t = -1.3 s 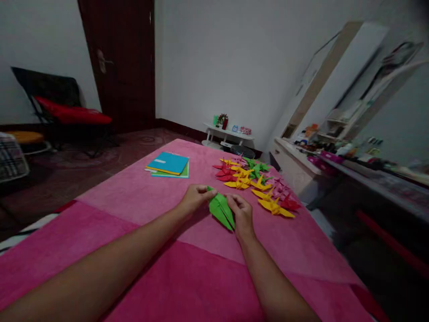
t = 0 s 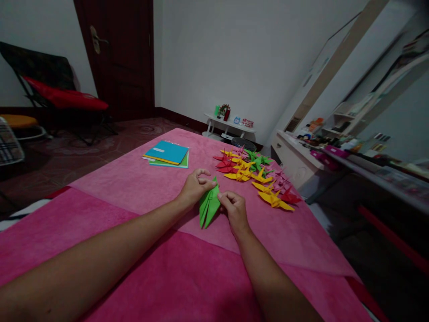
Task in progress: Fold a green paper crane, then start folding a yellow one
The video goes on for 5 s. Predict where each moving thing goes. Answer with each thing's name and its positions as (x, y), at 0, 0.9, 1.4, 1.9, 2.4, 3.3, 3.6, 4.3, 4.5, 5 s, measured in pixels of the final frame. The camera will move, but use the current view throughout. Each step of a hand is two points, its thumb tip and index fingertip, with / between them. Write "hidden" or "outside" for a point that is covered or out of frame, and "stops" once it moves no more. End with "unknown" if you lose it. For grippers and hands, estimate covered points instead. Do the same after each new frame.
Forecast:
partly folded green paper crane: (210, 205) (204, 211) (204, 212) (203, 209) (202, 214) (207, 206) (212, 201) (220, 182) (219, 179) (216, 192)
left hand: (219, 183)/(210, 175) (224, 195)/(221, 193) (223, 197)/(222, 198) (224, 196)/(220, 195) (224, 198)/(218, 198) (219, 199)/(216, 191) (217, 194)/(213, 192) (207, 184)/(209, 178) (219, 190)/(221, 188) (217, 187)/(210, 195)
right hand: (219, 194)/(220, 203) (225, 191)/(223, 193) (225, 191)/(222, 195) (223, 191)/(222, 196) (220, 192)/(220, 197) (224, 188)/(223, 194) (229, 188)/(228, 193) (236, 185)/(237, 188) (233, 186)/(235, 188) (224, 186)/(221, 188)

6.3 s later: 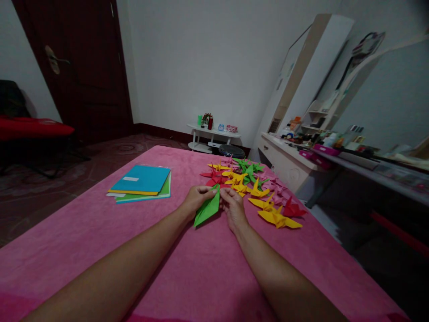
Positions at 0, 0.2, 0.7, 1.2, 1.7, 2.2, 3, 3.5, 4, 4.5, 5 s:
partly folded green paper crane: (208, 207) (207, 209) (205, 212) stops
right hand: (221, 190)/(221, 193) (221, 191)/(220, 194) (219, 193)/(219, 195) (219, 194)/(218, 194) (217, 196)/(218, 196) (219, 195)/(217, 194) (219, 199)/(218, 196) (216, 198)/(216, 196) (218, 196)/(216, 193) (216, 200)/(214, 193) (215, 202)/(214, 196)

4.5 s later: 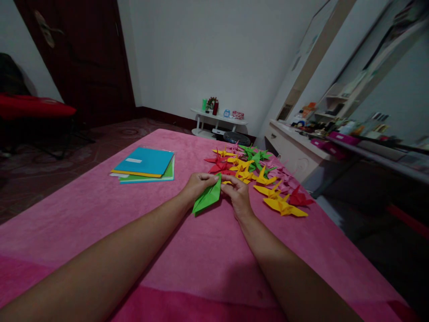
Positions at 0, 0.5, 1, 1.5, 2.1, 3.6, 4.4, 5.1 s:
left hand: (222, 179)/(221, 182) (223, 181)/(222, 184) (225, 181)/(223, 186) (225, 180)/(222, 184) (225, 180)/(220, 185) (232, 192)/(226, 191) (230, 189)/(226, 190) (227, 185)/(224, 188)
right hand: (221, 185)/(220, 178) (220, 187)/(219, 181) (224, 180)/(222, 179) (223, 180)/(223, 180) (223, 180)/(221, 181) (228, 181)/(227, 181) stops

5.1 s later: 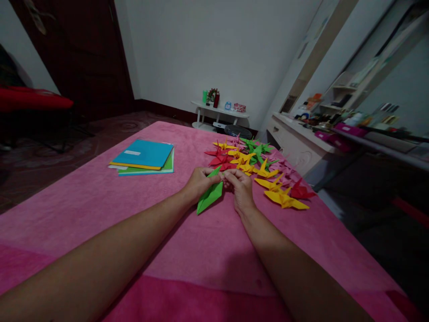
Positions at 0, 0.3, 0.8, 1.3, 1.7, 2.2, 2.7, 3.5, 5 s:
partly folded green paper crane: (211, 192) (211, 193) (212, 191) (210, 188) (210, 194) (209, 194) (225, 176) (226, 176) (221, 183)
left hand: (227, 177)/(224, 180) (227, 179)/(224, 181) (229, 178)/(226, 180) (224, 172)/(221, 174) (223, 170)/(218, 174) (218, 164)/(214, 177) (220, 173)/(220, 157) (214, 169)/(221, 157) (220, 180)/(222, 178)
right hand: (226, 172)/(225, 175) (224, 173)/(223, 176) (232, 167)/(228, 177) (219, 176)/(220, 178) (218, 180)/(220, 182) (216, 181)/(219, 184) (229, 173)/(231, 171) (233, 172)/(235, 169) (223, 176)/(221, 175)

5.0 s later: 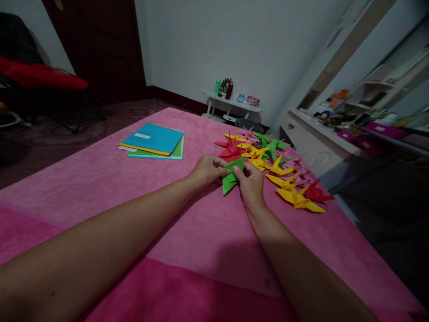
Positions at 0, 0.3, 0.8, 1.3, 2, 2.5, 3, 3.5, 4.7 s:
partly folded green paper crane: (231, 175) (230, 176) (229, 176) (229, 172) (230, 170) (233, 168) (234, 168) (233, 166) (237, 168)
left hand: (231, 172)/(232, 170) (227, 173)/(229, 173) (228, 173)/(228, 174) (223, 170)/(229, 170) (224, 169)/(231, 166) (224, 167)/(230, 165) (234, 168)/(229, 163) (233, 163)/(227, 166) (230, 161)/(233, 156)
right hand: (235, 167)/(232, 167) (234, 167)/(231, 168) (232, 167)/(229, 167) (237, 172)/(237, 164) (240, 171)/(235, 167) (235, 166)/(240, 161) (236, 168)/(240, 162) (233, 167)/(234, 167) (241, 164)/(244, 157)

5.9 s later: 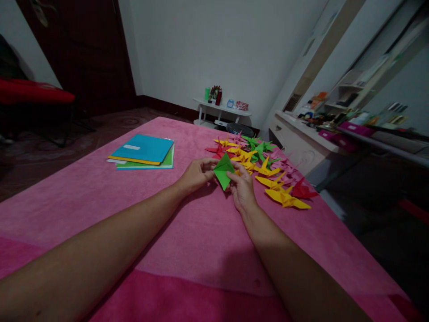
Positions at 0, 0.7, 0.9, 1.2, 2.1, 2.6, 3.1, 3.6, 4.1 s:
partly folded green paper crane: (224, 171) (219, 178) (220, 182) (218, 186) (216, 197) (209, 207) stops
left hand: (220, 175)/(224, 164) (222, 162)/(222, 166) (225, 165)/(224, 172) (229, 169)/(223, 181) (225, 182)/(212, 189) (213, 194)/(210, 193) (214, 196)/(215, 196) (209, 203)/(217, 198) (207, 216)/(217, 201)
right hand: (227, 171)/(230, 162) (226, 169)/(225, 175) (231, 167)/(229, 169) (233, 167)/(230, 168) (219, 176)/(219, 182) (214, 183)/(212, 185) (224, 200)/(213, 202) (223, 208)/(212, 213) (219, 217)/(209, 216)

